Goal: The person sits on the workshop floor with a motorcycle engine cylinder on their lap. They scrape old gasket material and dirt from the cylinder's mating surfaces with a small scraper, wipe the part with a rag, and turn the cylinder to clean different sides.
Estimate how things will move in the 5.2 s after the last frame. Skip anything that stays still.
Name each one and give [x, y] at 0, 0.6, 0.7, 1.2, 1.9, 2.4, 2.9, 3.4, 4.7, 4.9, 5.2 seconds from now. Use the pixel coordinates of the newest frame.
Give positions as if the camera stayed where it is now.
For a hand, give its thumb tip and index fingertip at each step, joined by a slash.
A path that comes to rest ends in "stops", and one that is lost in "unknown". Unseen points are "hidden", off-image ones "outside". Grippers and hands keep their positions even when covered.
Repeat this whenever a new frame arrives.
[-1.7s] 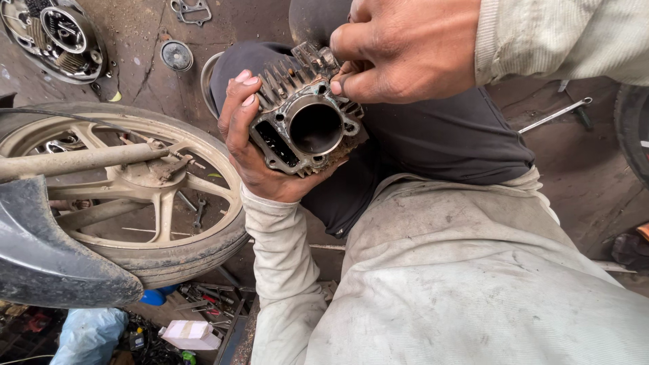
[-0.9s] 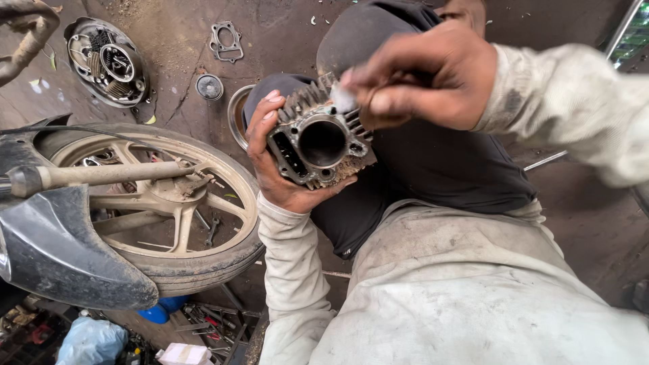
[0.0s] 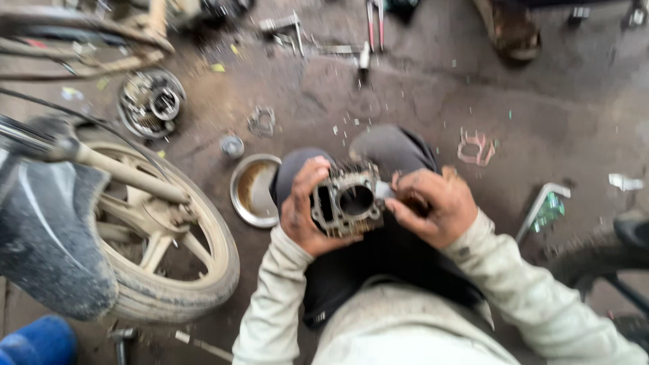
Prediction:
small metal scraper blade: [383, 191] [385, 202] [386, 194] [405, 181] [391, 182] [385, 184] [385, 176] stops
brown cloth rag: [416, 203] [467, 187] [466, 184] [402, 190] [407, 193] [399, 195] [400, 190] stops
right hand: [392, 206]/[402, 196] [401, 222]/[396, 196] [401, 216]/[397, 192] [410, 198]/[392, 159] [398, 203]/[393, 163] [389, 209]/[387, 167] [382, 199]/[386, 172] stops

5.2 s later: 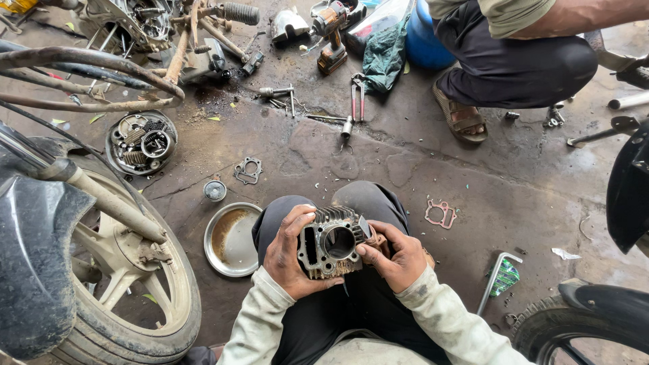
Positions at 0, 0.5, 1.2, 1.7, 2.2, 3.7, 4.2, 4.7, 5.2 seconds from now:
small metal scraper blade: [364, 227] [363, 226] [363, 226] [363, 226] [366, 225] [360, 251] [357, 245] [354, 228] [349, 228]
brown cloth rag: [376, 241] [376, 241] [375, 242] [376, 242] [379, 247] [425, 242] [426, 224] [366, 225] [364, 225]
right hand: [361, 249]/[365, 225] [359, 249]/[364, 224] [360, 249]/[364, 225] [360, 249]/[366, 220] [361, 251]/[370, 237] [377, 271]/[371, 250] [381, 263]/[370, 245] [389, 240]/[366, 231] [375, 239]/[370, 231]

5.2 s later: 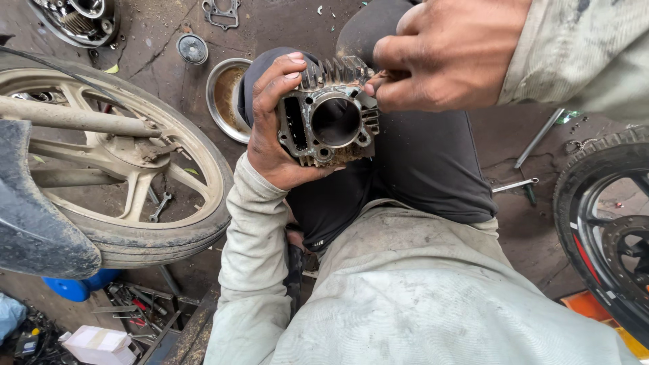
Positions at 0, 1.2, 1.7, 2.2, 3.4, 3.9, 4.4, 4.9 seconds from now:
finned metal engine cylinder: [328, 114] [338, 117] [333, 120] [333, 121] [331, 118] [334, 116] [333, 121] [343, 142]
small metal scraper blade: [362, 87] [390, 74] [374, 116] [366, 92] [363, 94] [377, 89] hidden hidden
brown cloth rag: [385, 77] [509, 77] [513, 77] [502, 40] [387, 89] [506, 78] [581, 47] [461, 94]
left hand: [351, 165]/[296, 77] [353, 167]/[299, 79] [354, 168]/[297, 86] [353, 167]/[302, 88] [354, 170]/[301, 86] [356, 169]/[299, 81] [355, 169]/[291, 93] [372, 164]/[314, 136]
right hand: [403, 99]/[395, 87] [401, 106]/[402, 67] [399, 136]/[378, 112] [413, 101]/[369, 94] [412, 108]/[369, 96] [410, 104]/[405, 64] [587, 12]/outside [418, 85]/[427, 66]

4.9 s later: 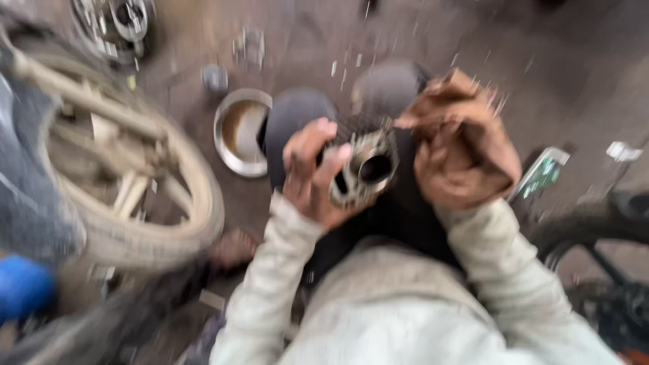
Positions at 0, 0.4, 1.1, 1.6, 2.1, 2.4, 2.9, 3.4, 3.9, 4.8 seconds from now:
finned metal engine cylinder: [360, 162] [347, 152] [349, 181] [347, 165] [357, 170] [356, 169] [354, 170] [348, 167] stops
small metal scraper blade: hidden hidden hidden hidden hidden [356, 147] [345, 152] [339, 149] stops
brown cloth rag: [467, 127] [458, 164] [411, 124] [503, 101] [440, 105] [432, 118] [419, 113] [412, 117] [416, 113] [405, 108]
left hand: [378, 189]/[342, 148] [365, 193]/[332, 113] [318, 171]/[321, 170] [379, 172]/[374, 155] [369, 226]/[319, 142] [371, 198]/[325, 141] [375, 197]/[321, 136] [375, 196]/[313, 131] [375, 193]/[317, 129] [376, 187]/[318, 127]
right hand: [433, 118]/[444, 102] [410, 158]/[399, 140] [570, 81]/[577, 58] [466, 133]/[451, 124] [419, 126]/[427, 107] [398, 135]/[402, 123] [379, 136]/[385, 122] [366, 140]/[369, 127] [369, 136]/[370, 129] [373, 125]/[382, 101]

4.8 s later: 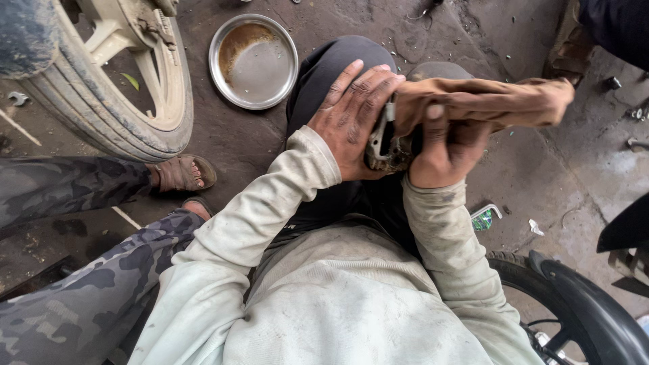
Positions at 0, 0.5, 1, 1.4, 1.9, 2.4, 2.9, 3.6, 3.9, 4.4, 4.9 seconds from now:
finned metal engine cylinder: [390, 137] [406, 125] [402, 87] [407, 84] [406, 84] [410, 86] [396, 85] [403, 88] stops
small metal scraper blade: [390, 111] [408, 110] [424, 110] [437, 110] [420, 118] [420, 123] [410, 127] [420, 124] [429, 117] [429, 119] [422, 119]
brown cloth rag: [482, 101] [523, 82] [546, 145] [505, 106] [487, 102] [484, 119] [486, 124] [482, 116] [489, 113] [487, 112] [482, 105]
left hand: [399, 165]/[396, 77] [399, 162]/[407, 88] [412, 137]/[375, 89] [423, 126]/[392, 90] [425, 143]/[393, 92] [423, 159]/[394, 92] [407, 145]/[378, 101] [420, 132]/[393, 112] [419, 135]/[392, 113] stops
right hand: [444, 104]/[461, 87] [516, 86]/[537, 63] [494, 141]/[500, 129] [465, 112]/[459, 100] [449, 114]/[442, 105] [444, 125]/[436, 121] [439, 127]/[432, 123] [451, 122]/[444, 117] [452, 117]/[443, 118] [449, 120]/[443, 109] [445, 118]/[442, 107]

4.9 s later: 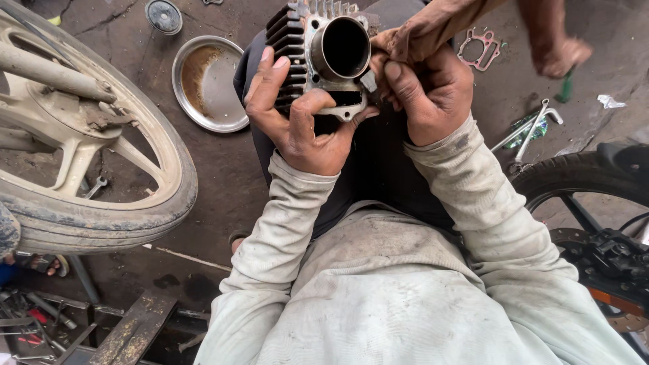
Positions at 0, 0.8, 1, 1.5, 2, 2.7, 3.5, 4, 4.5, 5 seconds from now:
finned metal engine cylinder: [322, 59] [318, 54] [315, 57] [303, 48] [316, 57] stops
small metal scraper blade: [368, 81] [358, 90] [358, 94] [351, 70] [351, 91] [350, 75] [352, 83] [355, 79] [357, 88] [354, 94]
brown cloth rag: [431, 26] [426, 6] [431, 5] [429, 2] [418, 13] [426, 2] outside [433, 2] [434, 19] [435, 29]
left hand: [377, 106]/[325, 100] [363, 96]/[321, 97] [359, 94]/[317, 102] [346, 104]/[294, 82] [352, 107]/[269, 2] [352, 105]/[271, 1] [353, 104]/[273, 0] [354, 107]/[272, 2] [354, 105]/[272, 2] [355, 101]/outside
right hand: [392, 68]/[387, 53] [377, 73]/[370, 57] [377, 81]/[371, 64] [372, 58]/[364, 31] [369, 72]/[362, 49] [370, 61]/[368, 35] [368, 65]/[365, 41] [372, 68]/[368, 44] [376, 77]/[371, 57] [376, 77]/[373, 55]

